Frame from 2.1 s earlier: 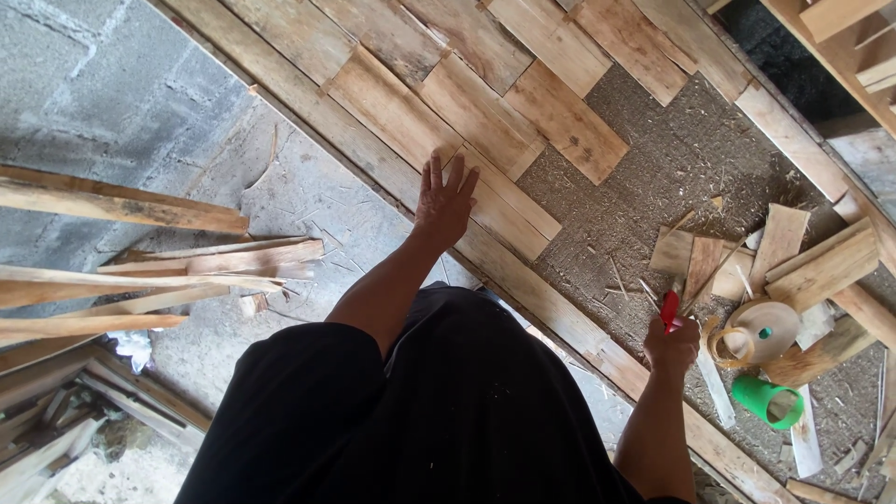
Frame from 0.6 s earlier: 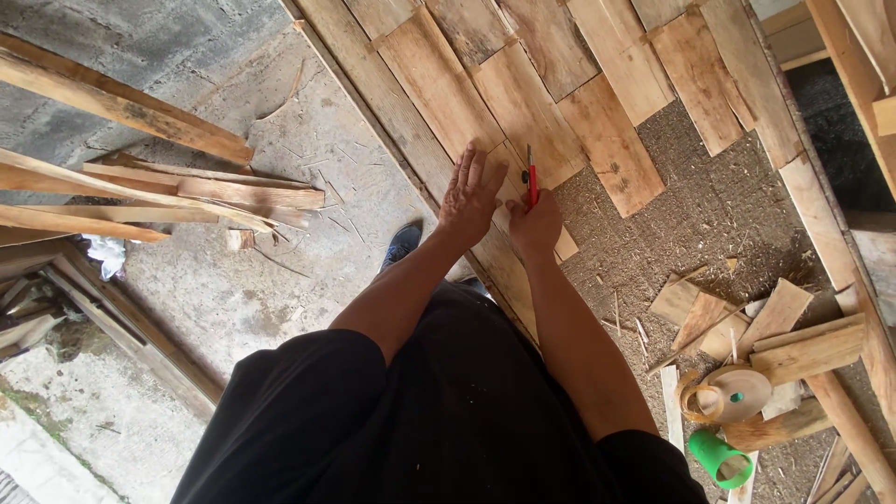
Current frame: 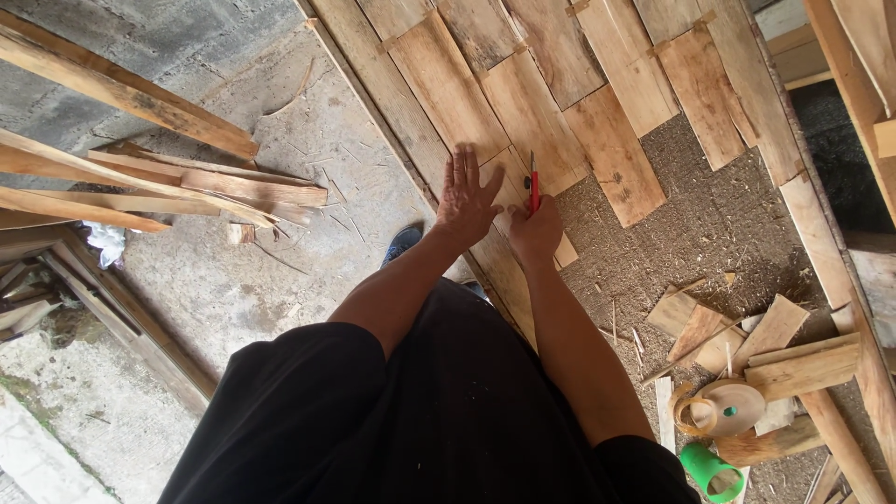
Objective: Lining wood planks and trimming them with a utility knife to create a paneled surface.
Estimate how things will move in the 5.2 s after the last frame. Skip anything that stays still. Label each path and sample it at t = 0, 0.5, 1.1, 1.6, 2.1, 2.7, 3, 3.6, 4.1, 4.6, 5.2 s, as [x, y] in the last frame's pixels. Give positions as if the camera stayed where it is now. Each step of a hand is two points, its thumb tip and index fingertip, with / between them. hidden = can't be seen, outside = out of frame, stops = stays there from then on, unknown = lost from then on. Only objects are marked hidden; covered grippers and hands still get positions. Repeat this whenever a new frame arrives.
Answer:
red utility knife: [533, 190] [537, 185] [472, 124] [471, 130] [476, 143] [482, 158] [490, 174] [492, 179] [490, 178] [586, 251] [607, 310]
left hand: [503, 209]/[495, 160] [498, 209]/[510, 170] [496, 208]/[489, 176] [498, 210]/[499, 184] [496, 210]/[498, 180] [494, 210]/[497, 177] [493, 210]/[499, 178] [493, 212]/[497, 181] [494, 212]/[497, 184] [498, 207]/[507, 170] [496, 203]/[503, 161]
right hand: [510, 207]/[529, 208] [520, 201]/[535, 191] [486, 145]/[478, 113] [479, 144]/[470, 119] [484, 154]/[472, 129] [491, 174]/[483, 147] [497, 185]/[487, 161] [498, 190]/[487, 162] [500, 194]/[492, 165] [577, 263]/[595, 235] [594, 321]/[622, 305]

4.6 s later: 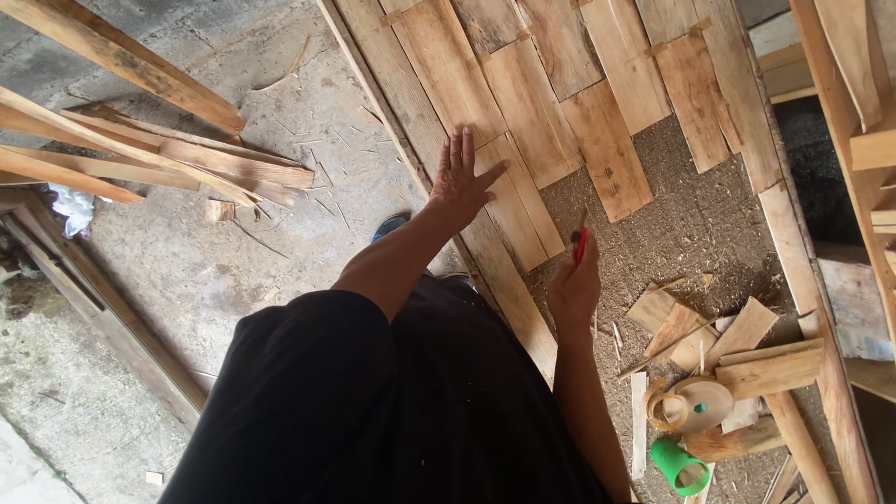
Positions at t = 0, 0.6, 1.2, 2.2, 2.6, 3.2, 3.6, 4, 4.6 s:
red utility knife: [581, 244] [596, 304] [612, 315] [598, 436] [625, 404] [630, 406] [628, 412] [634, 405] [660, 429]
left hand: [496, 195]/[508, 157] [495, 190]/[504, 148] [469, 178]/[465, 136] [515, 298]/[520, 293] [546, 362]/[548, 356] [576, 388]/[578, 378] [616, 408]/[622, 406] [604, 396]/[605, 392] [605, 372]/[605, 368]
right hand: [571, 255]/[590, 228] [582, 313]/[611, 299] [596, 327]/[629, 319] [588, 429]/[586, 434] [616, 407]/[625, 409] [622, 405]/[622, 407] [612, 409]/[611, 407] [613, 402]/[617, 397] [651, 429]/[659, 419]

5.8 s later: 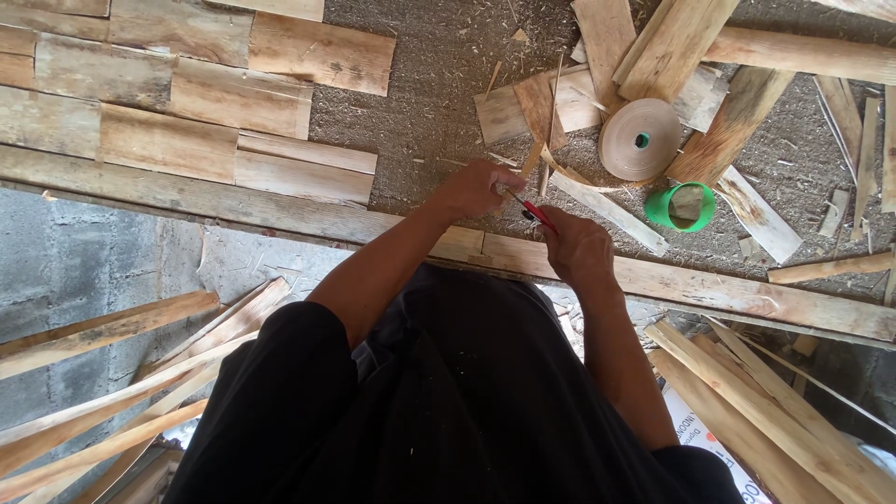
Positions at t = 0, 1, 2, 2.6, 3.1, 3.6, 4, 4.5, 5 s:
red utility knife: [535, 213] [553, 223] [558, 220] [567, 212] [560, 214] [535, 214] [534, 213] [529, 210] [525, 207]
left hand: [504, 202]/[524, 185] [493, 176]/[502, 150] [501, 181]/[497, 182] [502, 190]/[513, 179] [503, 190]/[508, 177] [497, 204]/[514, 181] stops
right hand: [537, 227]/[539, 209] [554, 236]/[557, 219] [557, 235]/[560, 214] [565, 226]/[566, 206] [560, 230]/[561, 206] [539, 229]/[539, 205] [539, 229]/[538, 204] [535, 227]/[534, 203] [533, 223]/[530, 204]

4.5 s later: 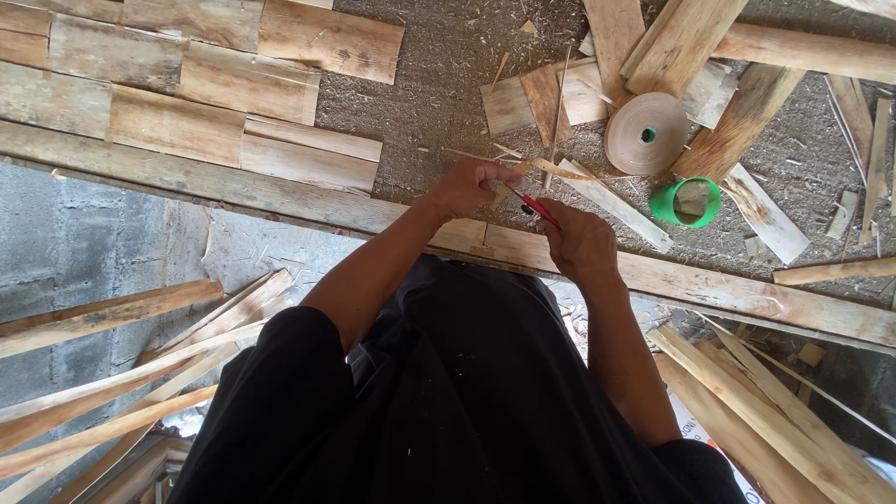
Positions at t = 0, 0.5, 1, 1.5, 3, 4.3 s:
red utility knife: [535, 207] [531, 203] [536, 211] [545, 213] [552, 199] [532, 198]
left hand: [499, 201]/[519, 179] [501, 199]/[517, 179] [488, 183]/[507, 169] [501, 178]/[502, 166] [511, 193]/[527, 169] [523, 187]/[534, 167]
right hand: [540, 224]/[540, 200] [539, 220]/[536, 201] [544, 227]/[545, 217] [551, 229]/[551, 210] [554, 212]/[555, 190] [543, 212]/[544, 201]

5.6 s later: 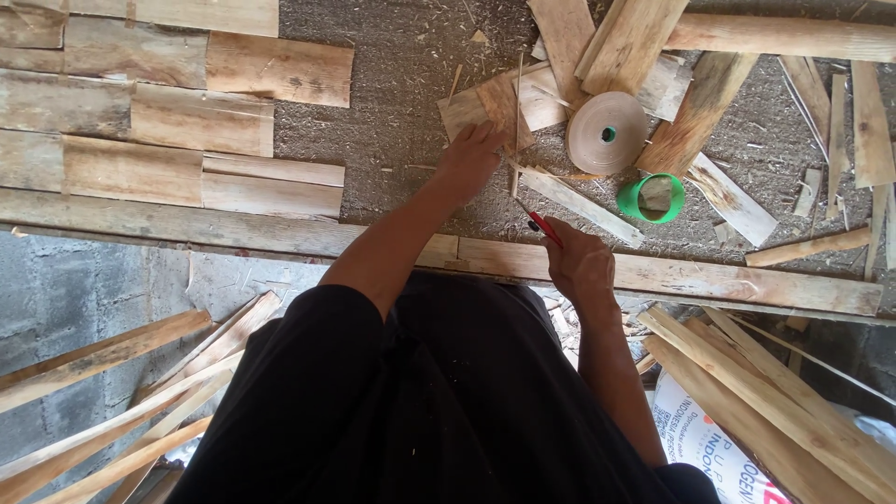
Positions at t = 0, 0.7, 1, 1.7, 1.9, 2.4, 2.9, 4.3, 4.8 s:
red utility knife: [542, 225] [559, 220] [550, 216] [543, 214] [542, 213] [537, 209] [550, 199] [547, 212] [547, 212]
green plastic cup: [651, 197] [651, 197] [651, 197] [651, 197] [651, 197] [651, 197] [651, 197] [651, 179] [658, 176]
short piece of brown tape: hidden hidden hidden hidden hidden [496, 184] [503, 188] [421, 232] [403, 236]
left hand: [484, 167]/[486, 166] [511, 203]/[522, 190] [510, 206]/[521, 192] [508, 206]/[521, 187] [509, 204]/[520, 187] [494, 195]/[506, 150] [507, 187]/[506, 179] [426, 232]/[421, 229] [408, 234]/[405, 231]
right hand: [543, 239]/[547, 218] [559, 236]/[559, 212] [551, 233]/[553, 211] [545, 229]/[546, 208] [544, 229]/[545, 209] [539, 220]/[543, 210] [543, 207]/[557, 195] [626, 188]/[693, 152] [644, 187]/[702, 150]

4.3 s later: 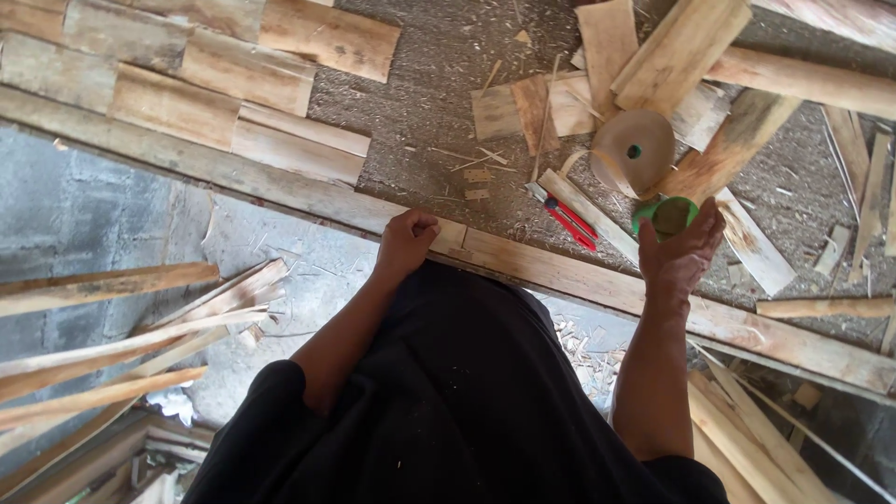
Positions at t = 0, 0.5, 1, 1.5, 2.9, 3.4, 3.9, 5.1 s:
green plastic cup: [666, 218] [670, 215] [484, 107] [471, 82] [461, 68] stops
short piece of brown tape: [433, 227] [414, 227] [396, 215] [368, 209] [432, 124] [455, 115] [477, 79] [478, 77]
left hand: [437, 227]/[433, 224] [420, 226]/[417, 223] [399, 214]/[399, 212] [369, 208]/[370, 205] [417, 119]/[415, 115] [436, 111]/[432, 112] [465, 77]/[458, 72] [467, 64]/[459, 62]
right hand: [640, 223]/[712, 199] [657, 224]/[720, 198] [481, 128]/[512, 75] [467, 102]/[504, 46] [449, 124]/[451, 125] [466, 115]/[470, 117] [489, 83]/[501, 69] [497, 74]/[508, 48]

